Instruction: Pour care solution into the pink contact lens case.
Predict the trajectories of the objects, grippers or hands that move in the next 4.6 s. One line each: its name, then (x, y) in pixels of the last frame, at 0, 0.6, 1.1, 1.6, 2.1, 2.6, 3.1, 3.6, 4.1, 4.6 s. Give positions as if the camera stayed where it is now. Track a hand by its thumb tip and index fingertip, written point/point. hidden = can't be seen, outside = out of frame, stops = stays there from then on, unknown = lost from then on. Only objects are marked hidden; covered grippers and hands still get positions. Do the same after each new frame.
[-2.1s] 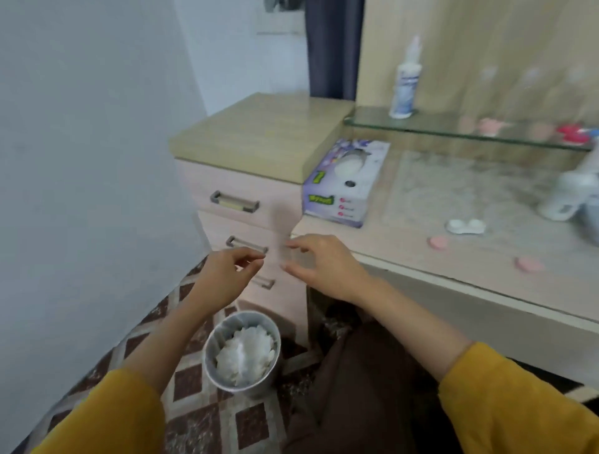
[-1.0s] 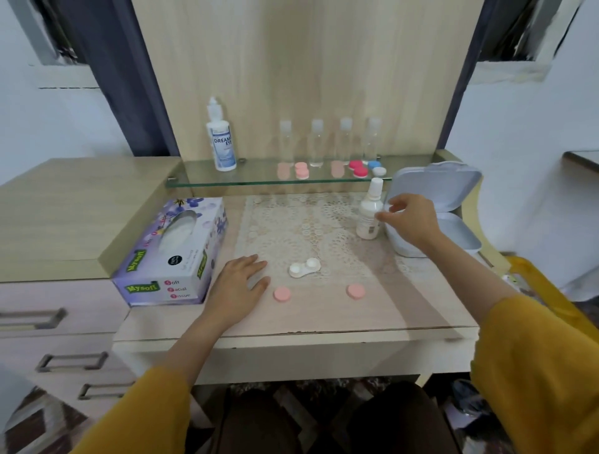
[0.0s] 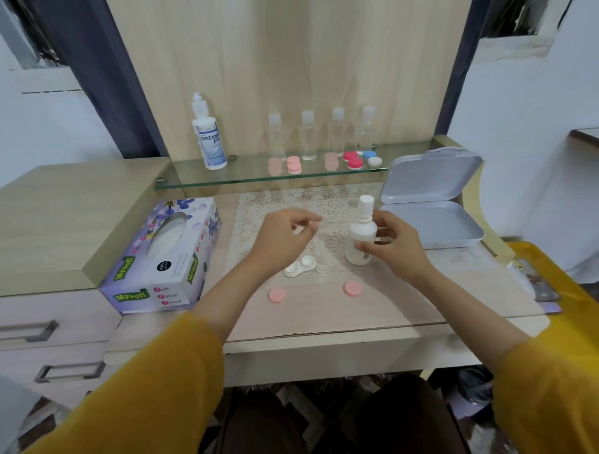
small white solution bottle: (361, 241) (361, 240) (361, 240) (360, 239) (358, 238) (336, 246) (330, 257) stops
white bottle cap: (365, 207) (364, 206) (366, 201) (291, 231) (270, 245) (249, 257) stops
left hand: (314, 223)/(323, 215) (366, 189)/(384, 187) (377, 205)/(363, 199) (295, 233)/(295, 220) (286, 264)/(275, 247) (304, 274)/(293, 262) (304, 279)/(302, 266) stops
right hand: (355, 244)/(362, 218) (355, 247)/(364, 215) (354, 248)/(362, 216) (354, 250)/(361, 224) (348, 248)/(355, 224) (344, 261)/(338, 233) (344, 264)/(325, 239) (333, 256)/(313, 232) stops

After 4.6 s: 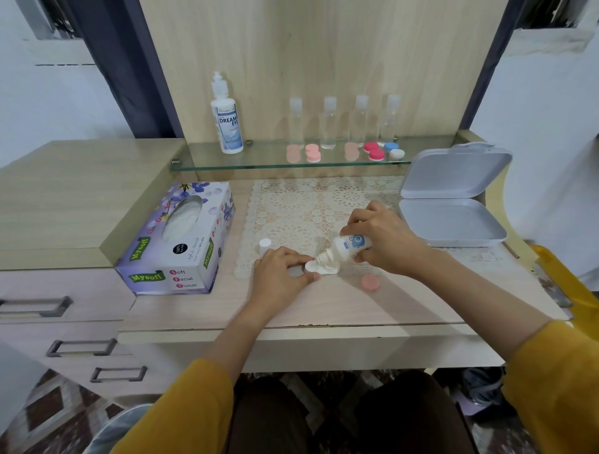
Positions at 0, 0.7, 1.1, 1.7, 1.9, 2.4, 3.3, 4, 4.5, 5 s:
small white solution bottle: (346, 247) (367, 245) (367, 248) (368, 248) (368, 249) (372, 246) (381, 242) stops
white bottle cap: (265, 245) (265, 245) (265, 245) (265, 245) (265, 245) (265, 245) (290, 230) (392, 200) stops
left hand: (321, 269)/(316, 255) (320, 270)/(317, 257) (320, 270)/(317, 257) (320, 270)/(317, 257) (320, 269)/(317, 257) (320, 269)/(315, 255) (296, 235)/(293, 219) (394, 209)/(395, 194) (384, 214)/(402, 202) (391, 220)/(401, 199)
right hand: (350, 249)/(334, 225) (372, 255)/(359, 222) (371, 255)/(356, 226) (370, 253)/(356, 227) (370, 254)/(357, 227) (373, 256)/(369, 227) (371, 251)/(389, 218) stops

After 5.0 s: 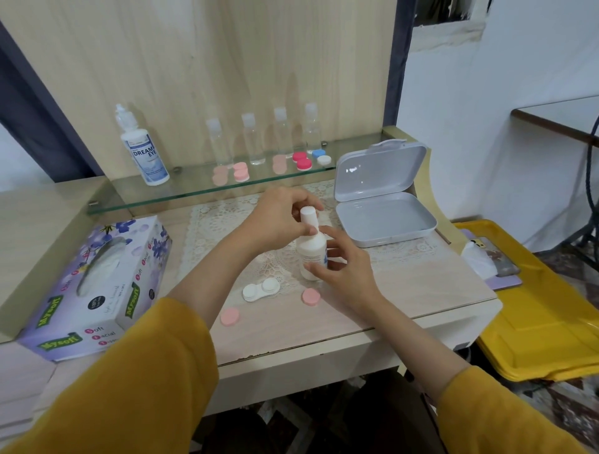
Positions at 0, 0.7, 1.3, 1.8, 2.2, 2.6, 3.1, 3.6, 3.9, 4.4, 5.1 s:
small white solution bottle: (312, 255) (312, 254) (315, 250) (321, 213) stops
white bottle cap: (309, 217) (308, 215) (314, 214) (322, 181) (317, 180) stops
pink lens case lid: (229, 316) (229, 316) (229, 316) (229, 316) (229, 316) (229, 316) (238, 289) (250, 291) stops
left hand: (317, 232)/(323, 209) (325, 222)/(316, 208) (240, 263)/(241, 251) (226, 286)/(227, 268) (220, 287)/(225, 273) (240, 321)/(240, 301) (250, 296)/(245, 277) (254, 294)/(261, 273) (263, 296)/(250, 281) (265, 293)/(254, 284) (260, 300)/(251, 274)
right hand: (306, 262)/(315, 228) (305, 263)/(313, 226) (302, 252)/(317, 228) (310, 209)/(326, 192) (312, 210)/(332, 194) (273, 288)/(270, 266) (264, 290)/(262, 278) (264, 291)/(261, 279) (263, 291)/(262, 278) (265, 292)/(262, 279) (294, 297)/(293, 263)

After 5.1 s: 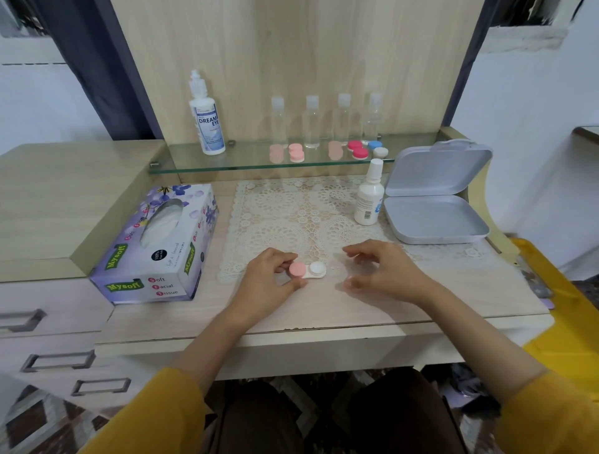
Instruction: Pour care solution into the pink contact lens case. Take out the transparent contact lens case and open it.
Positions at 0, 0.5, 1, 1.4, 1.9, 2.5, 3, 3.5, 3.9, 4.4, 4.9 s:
white base of pink lens case: (309, 271) (308, 270) (308, 273) (308, 274) (308, 276) (309, 274) (307, 272) (311, 163) (316, 146) (318, 152) hidden
pink lens case lid: (298, 269) (298, 269) (298, 269) (298, 271) (298, 272) (298, 271) (299, 272) (308, 166) (316, 146) (319, 150) hidden
pink lens case lid: (350, 284) (348, 281) (316, 265) (317, 268) (318, 271) (318, 269) (314, 263) (311, 156) (317, 139) (318, 145) hidden
left hand: (305, 279)/(298, 252) (303, 276)/(300, 252) (303, 274)/(302, 256) (304, 275)/(302, 259) (304, 275)/(303, 259) (301, 274)/(302, 258) (299, 277)/(306, 267) (315, 167)/(306, 163) (319, 149)/(309, 152) (320, 155)/(312, 154) (341, 152)/(341, 136)
right hand: (341, 281)/(340, 248) (344, 282)/(341, 281) (319, 265)/(311, 265) (306, 270)/(310, 261) (313, 276)/(312, 265) (316, 278)/(313, 265) (362, 266)/(362, 246) (363, 266)/(361, 246) (362, 267)/(362, 249) stops

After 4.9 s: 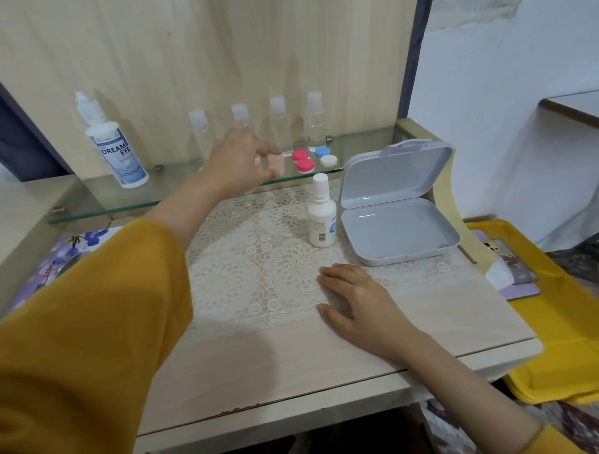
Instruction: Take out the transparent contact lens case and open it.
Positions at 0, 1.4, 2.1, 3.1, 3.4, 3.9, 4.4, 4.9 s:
transparent lens case base: (276, 166) (269, 206) (256, 316) (258, 323) stops
translucent pale pink lid: (277, 168) (269, 213) (245, 321) (245, 322) (246, 321) (245, 320) (219, 330) (224, 333)
translucent pale pink lid: (275, 158) (270, 197) (265, 306) (269, 317) stops
left hand: (281, 168)/(279, 148) (279, 214)/(274, 204) (252, 331)/(254, 302) (254, 326)/(251, 295) (253, 327)/(252, 293) (242, 327)/(254, 294) (230, 336)/(226, 312) (255, 333)/(249, 312)
right hand: (317, 305)/(319, 283) (316, 304)/(315, 274) (288, 309)/(282, 278) (262, 326)/(254, 310) (262, 324)/(255, 306) (263, 324)/(257, 308) (263, 323)/(257, 304) (254, 333)/(258, 308)

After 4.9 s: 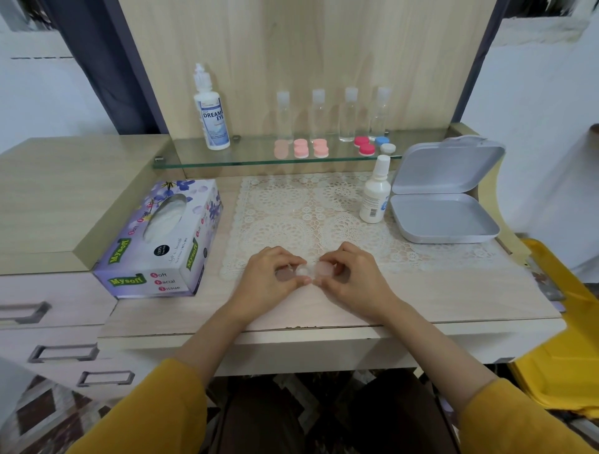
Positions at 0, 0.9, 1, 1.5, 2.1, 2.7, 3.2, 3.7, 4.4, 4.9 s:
transparent lens case base: (314, 271) (313, 274) (312, 274) (310, 272) (309, 272) (310, 272) (312, 271) (321, 261) hidden hidden
translucent pale pink lid: (324, 269) (323, 270) (322, 270) (322, 269) (321, 270) (343, 269) (342, 271) hidden hidden hidden
left hand: (312, 278)/(308, 262) (310, 279)/(306, 264) (311, 279)/(307, 264) (310, 276)/(306, 261) (310, 276)/(306, 261) (309, 276)/(305, 259) (310, 275)/(307, 258) (306, 267)/(300, 247) (363, 261)/(360, 243) (361, 261)/(359, 244)
right hand: (312, 277)/(316, 259) (311, 278)/(325, 268) (318, 278)/(319, 266) (318, 270)/(313, 260) (314, 272)/(315, 260) (339, 263)/(335, 258) (314, 274)/(317, 258) (341, 259)/(343, 247) (440, 213)/(443, 201) (452, 221)/(437, 205)

